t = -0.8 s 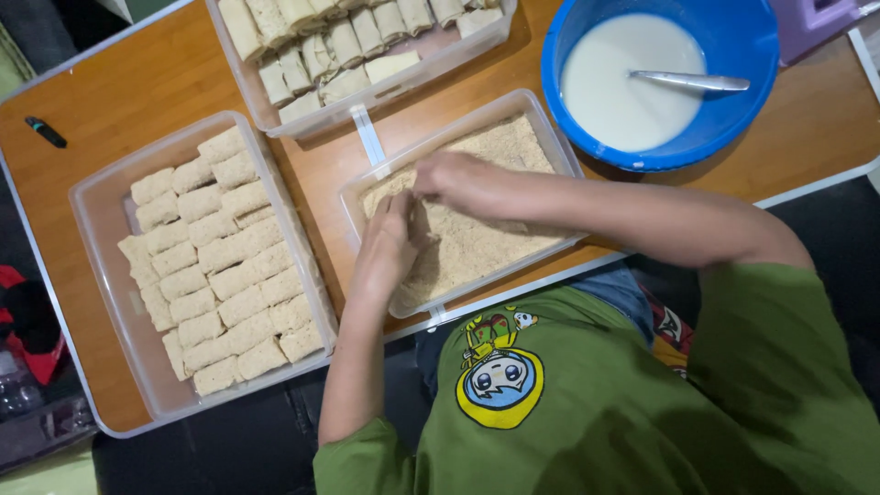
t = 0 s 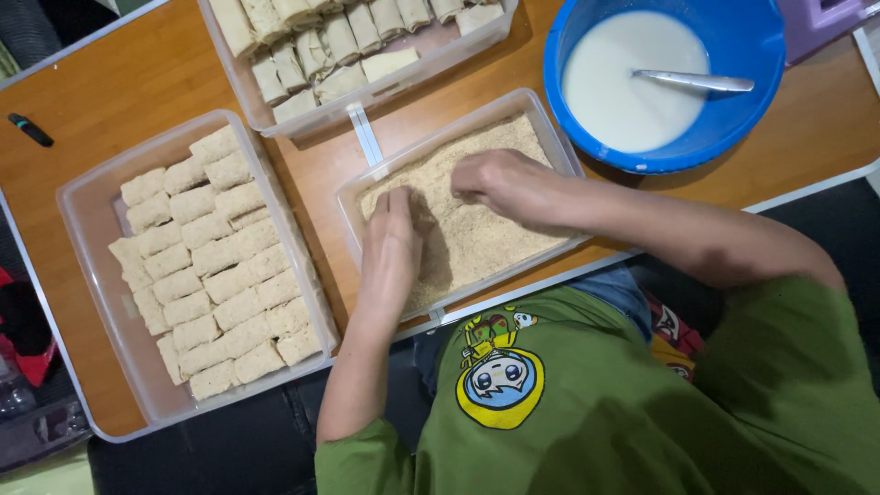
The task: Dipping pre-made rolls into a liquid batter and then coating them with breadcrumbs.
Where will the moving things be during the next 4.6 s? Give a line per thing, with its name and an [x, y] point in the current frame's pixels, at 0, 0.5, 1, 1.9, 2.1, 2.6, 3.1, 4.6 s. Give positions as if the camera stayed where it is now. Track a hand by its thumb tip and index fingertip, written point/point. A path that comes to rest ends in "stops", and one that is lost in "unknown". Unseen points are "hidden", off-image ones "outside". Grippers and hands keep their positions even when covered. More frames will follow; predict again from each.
breadcrumb-coated roll: [422, 213] [427, 209] [439, 203] [453, 202] [446, 197] [445, 195] [438, 196] [444, 187]
left hand: [414, 220]/[410, 199] [425, 221]/[418, 200] [436, 230]/[416, 182] [446, 227]/[429, 184] [451, 222]/[439, 190] [445, 210]/[430, 178] [444, 209]/[432, 181] [440, 203]/[430, 181]
right hand: [465, 196]/[469, 196] [440, 202]/[438, 202] [466, 217]/[447, 186] [476, 212]/[464, 189] [469, 207]/[449, 178] [464, 215]/[457, 181] [455, 205]/[458, 182] [455, 203]/[442, 176]

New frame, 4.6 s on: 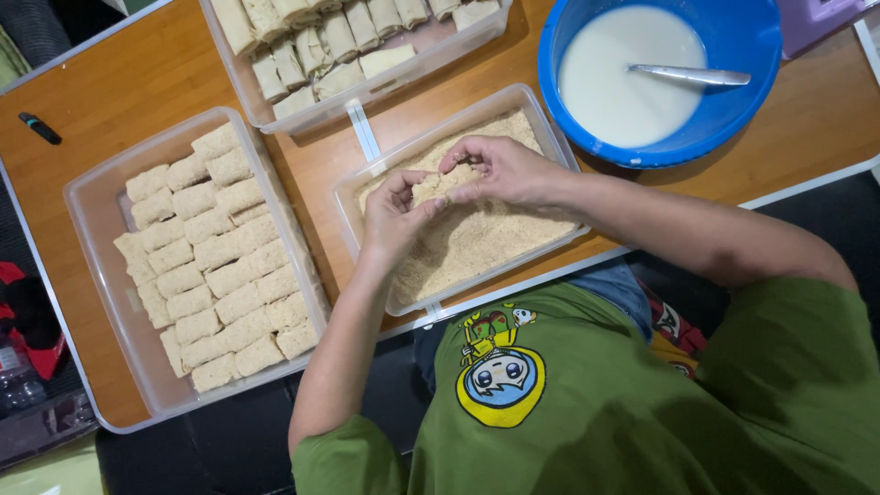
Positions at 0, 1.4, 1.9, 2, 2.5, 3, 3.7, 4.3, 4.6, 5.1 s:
left hand: [442, 200]/[433, 178] [435, 201]/[428, 174] [431, 195]/[425, 174] [426, 188]/[426, 165] [431, 187]/[436, 176] [441, 199]/[433, 176] [440, 192]/[433, 180] [437, 191]/[423, 166] [440, 191]/[421, 162] [395, 168]/[430, 177]
right hand: [457, 200]/[444, 174] [464, 160]/[450, 163] [457, 183]/[441, 170] [457, 181]/[444, 170] [453, 181]/[441, 176] [456, 196]/[437, 175] [448, 182]/[435, 174] [449, 171]/[439, 169] [446, 186]/[437, 177] [448, 197]/[438, 179]

